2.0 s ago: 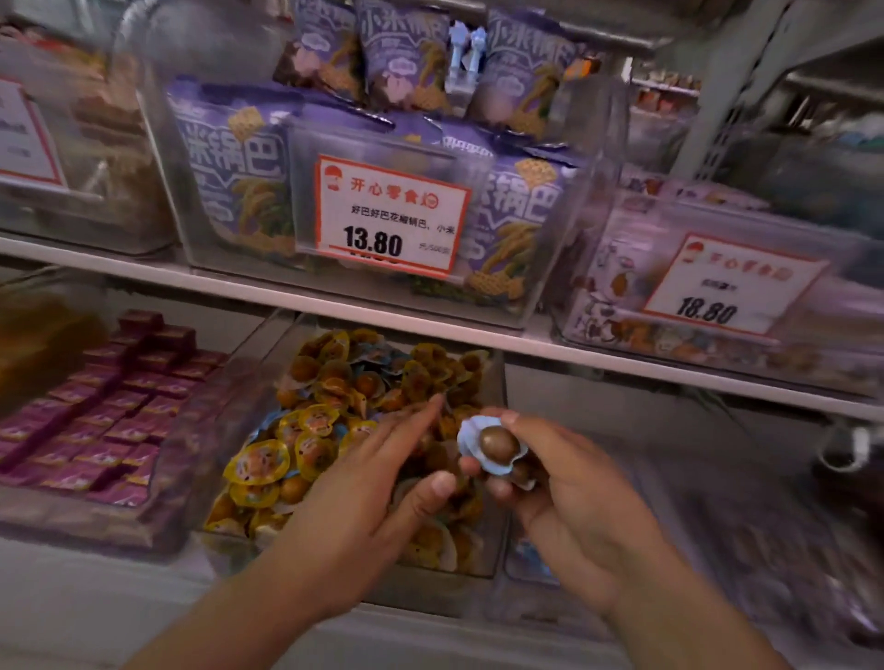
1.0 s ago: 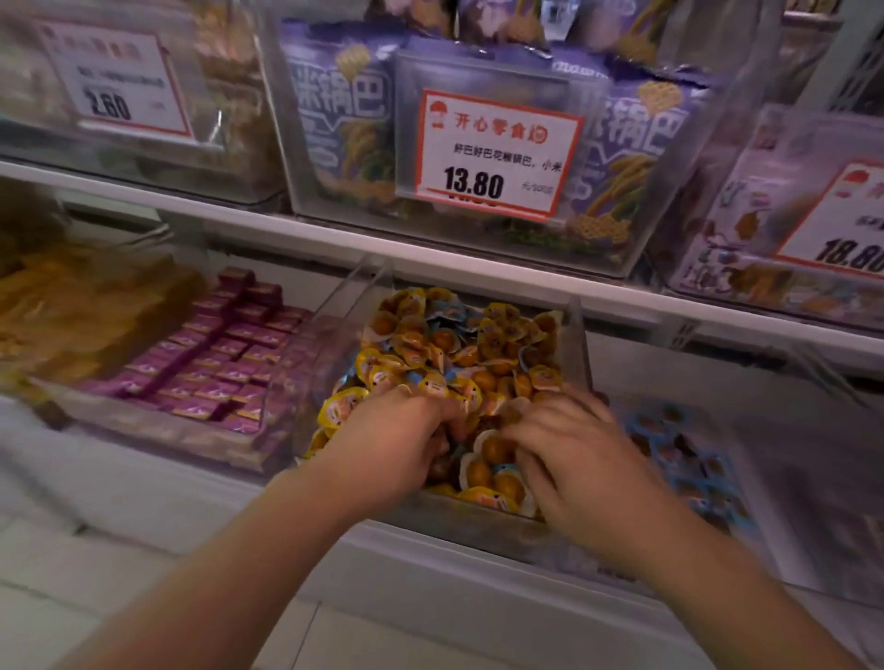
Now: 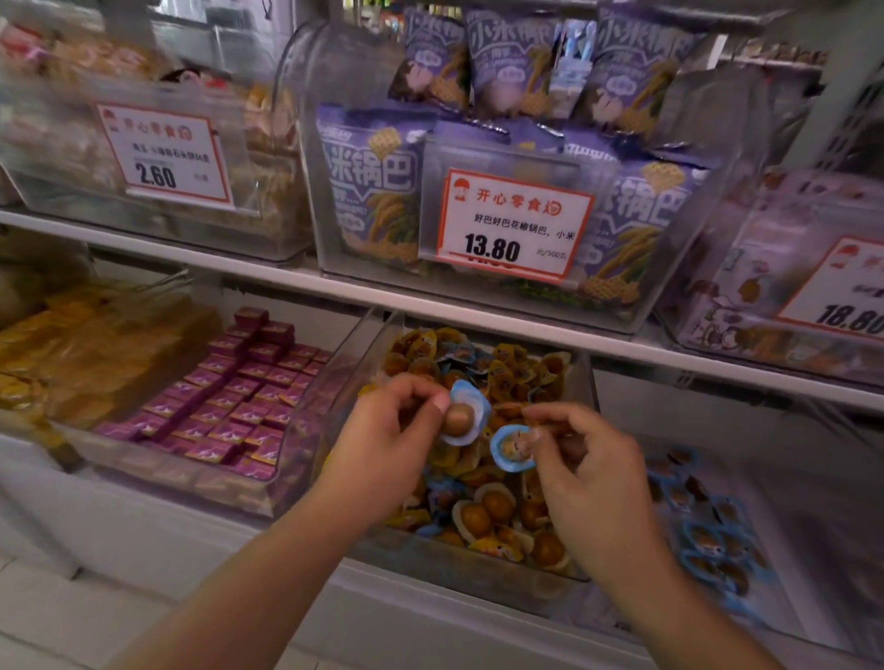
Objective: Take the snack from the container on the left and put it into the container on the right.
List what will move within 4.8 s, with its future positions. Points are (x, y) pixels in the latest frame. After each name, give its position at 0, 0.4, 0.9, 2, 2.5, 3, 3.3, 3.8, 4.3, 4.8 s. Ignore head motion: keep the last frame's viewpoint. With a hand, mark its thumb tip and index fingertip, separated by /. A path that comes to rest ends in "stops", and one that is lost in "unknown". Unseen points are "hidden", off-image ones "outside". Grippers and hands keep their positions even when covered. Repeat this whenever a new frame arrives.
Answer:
blue-wrapped egg snack: (463, 414) (516, 475) (705, 516) hidden hidden hidden hidden hidden hidden hidden
blue-wrapped egg snack: (514, 446) (518, 424) (688, 476) hidden hidden hidden hidden hidden hidden hidden
blue-wrapped egg snack: hidden hidden hidden hidden hidden (414, 500) (418, 437) (593, 433) hidden hidden
blue-wrapped egg snack: hidden hidden hidden hidden hidden (459, 482) (478, 438) (621, 476) hidden hidden
left hand: (439, 396)/(449, 404) (506, 440)/(506, 430) (406, 460)/(425, 452) (449, 529)/(439, 508) (453, 547)/(425, 519) (429, 499)/(424, 489) (428, 428)/(423, 423) (551, 487)/(558, 413) (494, 488)/(492, 458) (399, 452)/(422, 440)
right hand: (536, 425)/(520, 415) (494, 415)/(476, 419) (677, 482)/(667, 472) (441, 501)/(429, 445) (441, 499)/(439, 465) (444, 487)/(440, 470) (478, 438)/(471, 426) (600, 421)/(578, 406) (739, 486)/(716, 483) (471, 450)/(450, 408)

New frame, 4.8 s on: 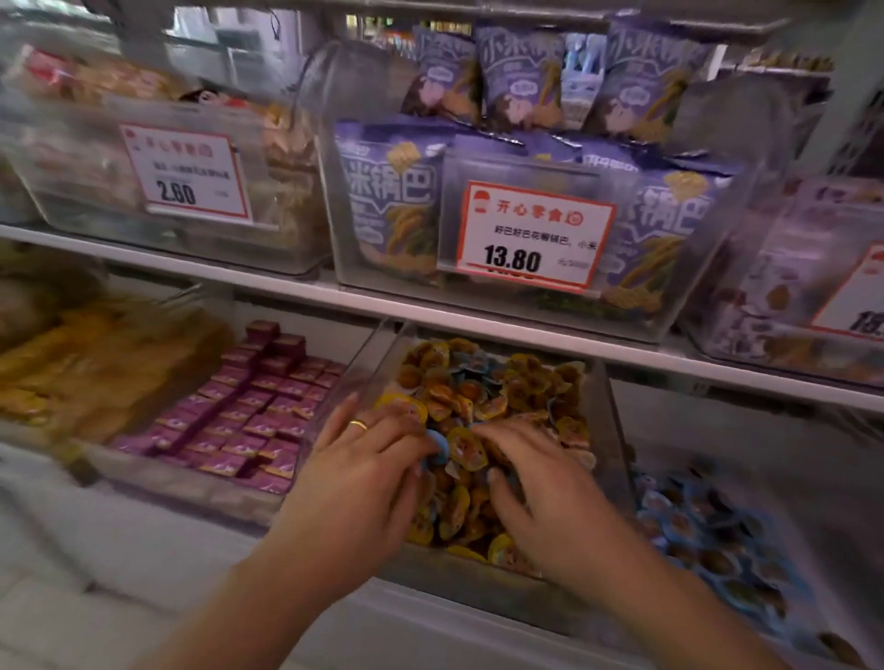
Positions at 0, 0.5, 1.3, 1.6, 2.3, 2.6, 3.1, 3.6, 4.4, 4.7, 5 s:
blue-wrapped egg snack: (434, 446) (433, 441) (432, 433) (325, 413) (403, 414) hidden hidden hidden hidden hidden hidden
blue-wrapped egg snack: hidden hidden hidden hidden hidden hidden hidden hidden (392, 459) (388, 450) (423, 435)
left hand: (414, 467)/(437, 454) (438, 466)/(431, 431) (449, 412)/(459, 407) (346, 388)/(355, 381) (411, 407)/(431, 380) (592, 497)/(580, 396) (488, 457)/(476, 413) (509, 546)/(525, 519) (402, 453)/(390, 413) (411, 460)/(393, 429) (437, 454)/(426, 413)
right hand: (487, 464)/(465, 421) (483, 460)/(477, 426) (428, 448)/(418, 423) (410, 453)/(386, 433) (465, 421)/(441, 418) (551, 416)/(521, 412) (718, 428)/(707, 428) (504, 447)/(477, 411) (436, 468)/(442, 422) (446, 463)/(449, 441) (440, 465)/(423, 404)

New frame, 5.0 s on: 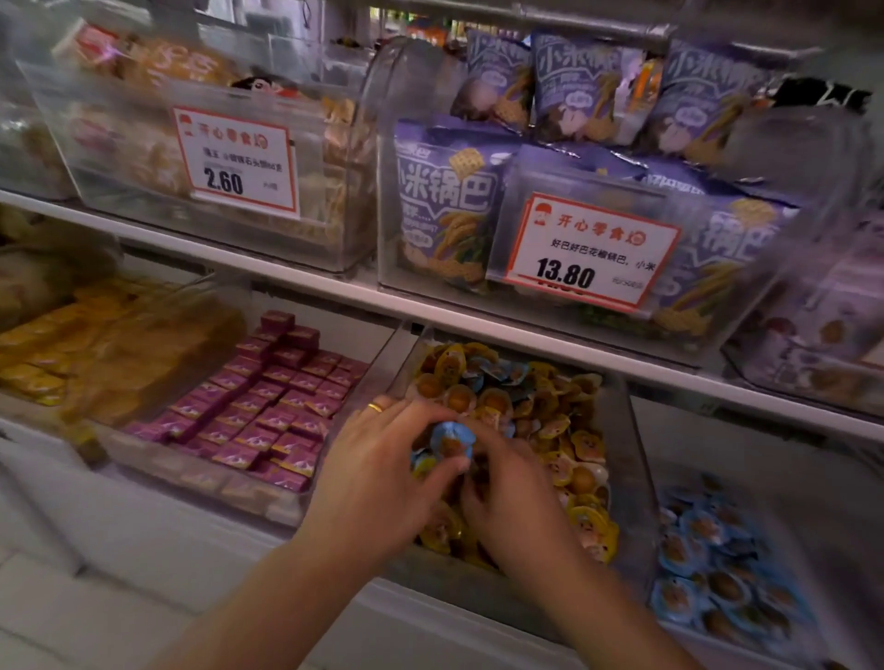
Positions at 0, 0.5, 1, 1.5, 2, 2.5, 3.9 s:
blue-wrapped egg snack: (452, 442) (625, 481) hidden hidden hidden hidden hidden
left hand: (465, 462)/(457, 420) (622, 519)/(621, 423) (464, 476)/(477, 456) (466, 475)/(475, 439) (429, 412)/(458, 412) (455, 405)/(469, 401) (545, 474)/(531, 441)
right hand: (462, 472)/(447, 409) (592, 482)/(580, 461) (759, 519)/(746, 513) (554, 484)/(532, 443) (487, 450)/(481, 422) (487, 384)/(481, 392) (719, 447)/(699, 464)

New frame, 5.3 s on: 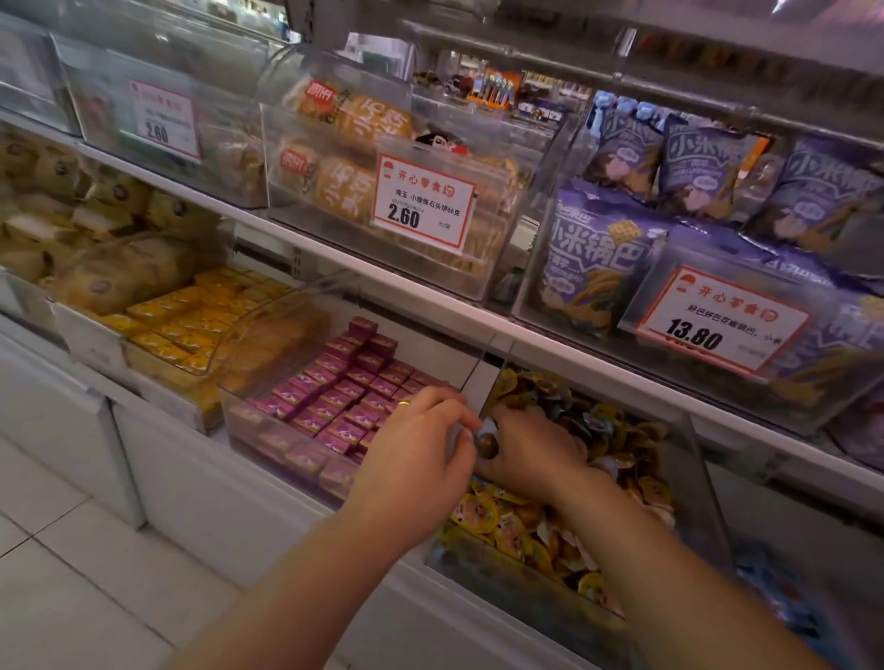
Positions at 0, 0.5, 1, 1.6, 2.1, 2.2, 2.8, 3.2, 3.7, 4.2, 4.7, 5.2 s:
blue-wrapped egg snack: (486, 441) (489, 451) (488, 440) (539, 426) (709, 527) (774, 545) hidden hidden hidden hidden hidden hidden
blue-wrapped egg snack: hidden (549, 434) (567, 429) (590, 421) (743, 512) (805, 524) hidden hidden hidden hidden hidden hidden
blue-wrapped egg snack: hidden hidden hidden hidden hidden hidden hidden (545, 476) (490, 457) (477, 457) (512, 450) (591, 482)
blue-wrapped egg snack: hidden hidden hidden hidden hidden hidden hidden hidden hidden hidden (526, 414) (641, 499)
left hand: (467, 429)/(481, 428) (499, 439)/(514, 436) (476, 439)/(488, 419) (536, 449)/(546, 421) (710, 552)/(714, 463) (723, 558)/(726, 471) (599, 529)/(589, 474) (535, 475)/(549, 461) (474, 453)/(492, 430) (473, 456)/(494, 428) (483, 444)/(501, 425) (603, 479)/(602, 454)
right hand: (466, 457)/(486, 433) (553, 429)/(541, 412) (460, 451)/(473, 417) (568, 421)/(572, 411) (699, 483)/(689, 492) (768, 491)/(759, 506) (807, 519)/(797, 513) (547, 484)/(531, 448) (467, 470)/(464, 432) (458, 475)/(462, 445) (502, 427)/(512, 409) (648, 483)/(626, 470)

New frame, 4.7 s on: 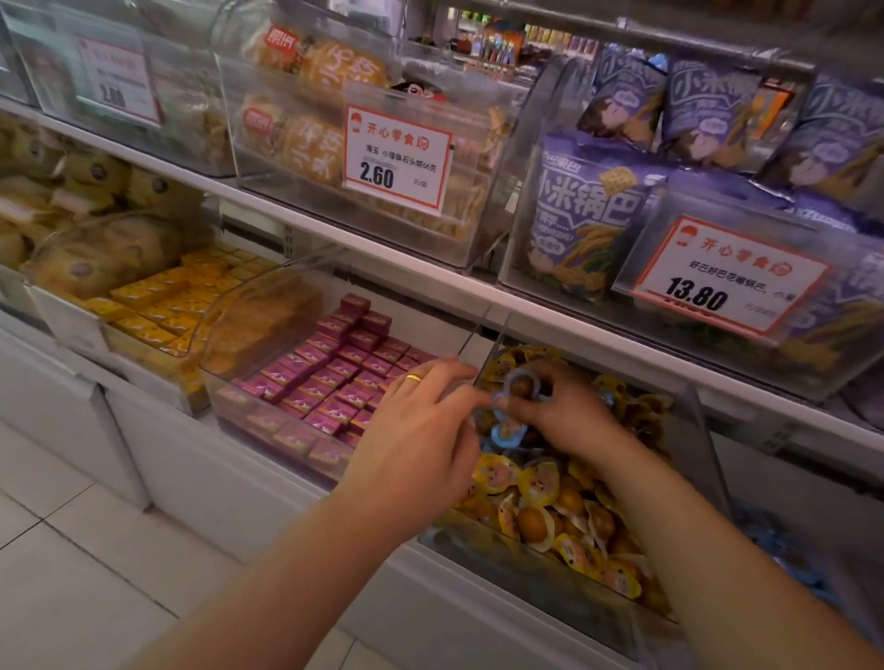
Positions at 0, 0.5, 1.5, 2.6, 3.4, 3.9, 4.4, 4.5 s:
blue-wrapped egg snack: (503, 426) (588, 456) hidden hidden hidden hidden hidden hidden
blue-wrapped egg snack: (522, 388) (640, 473) (807, 553) hidden hidden hidden hidden hidden
blue-wrapped egg snack: hidden hidden hidden (614, 402) (605, 401) (535, 374) (515, 402) (518, 396)
left hand: (472, 419)/(491, 399) (600, 453)/(600, 428) (669, 526)/(659, 483) (580, 465)/(586, 455) (608, 412)/(604, 387) (542, 379)/(547, 372) (540, 387)/(536, 400) (542, 397)/(533, 396)
right hand: (497, 403)/(508, 384) (649, 457)/(626, 444) (826, 504)/(803, 497) (692, 499)/(689, 460) (689, 503)/(686, 458) (702, 502)/(698, 459) (557, 456)/(550, 430) (557, 459)/(548, 439)

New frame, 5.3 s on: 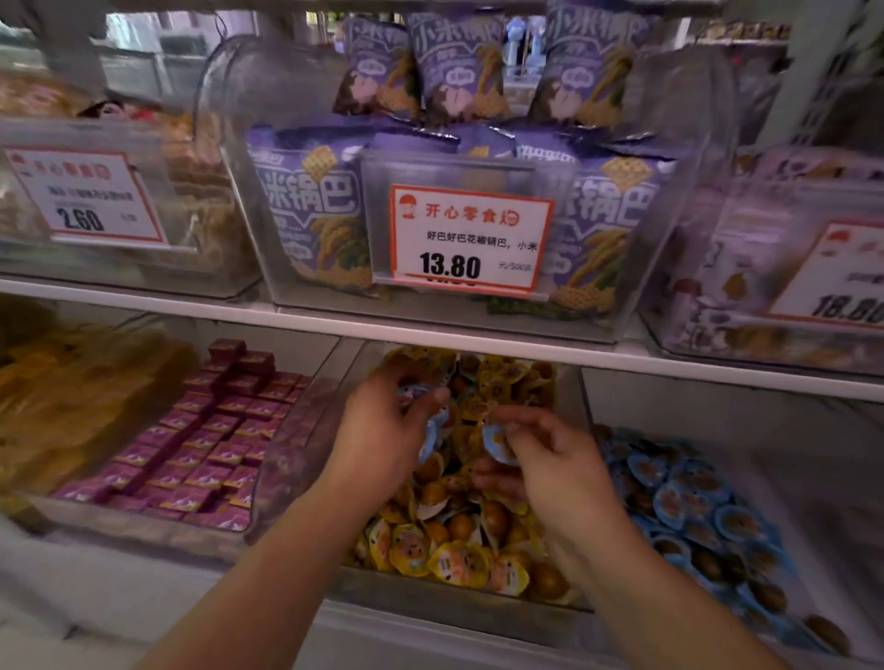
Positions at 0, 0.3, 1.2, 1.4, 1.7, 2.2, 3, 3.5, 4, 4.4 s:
blue-wrapped egg snack: (423, 412) (506, 450) hidden hidden hidden hidden hidden hidden hidden hidden
blue-wrapped egg snack: hidden hidden hidden hidden hidden (474, 426) (474, 444) (547, 479) (772, 507) hidden
left hand: (440, 385)/(434, 386) (512, 390)/(522, 396) (434, 446)/(455, 423) (436, 472)/(437, 436) (413, 464)/(427, 430) (420, 420)/(416, 402) (436, 393)/(430, 379) (573, 482)/(548, 387) (524, 519)/(534, 476) (549, 541)/(537, 498)
right hand: (514, 426)/(494, 415) (520, 397)/(472, 403) (728, 427)/(702, 417) (593, 438)/(567, 420) (508, 454)/(503, 403) (462, 441)/(457, 407) (455, 450)/(461, 417) (523, 415)/(490, 415) (789, 514)/(776, 508) (655, 492)/(633, 478)

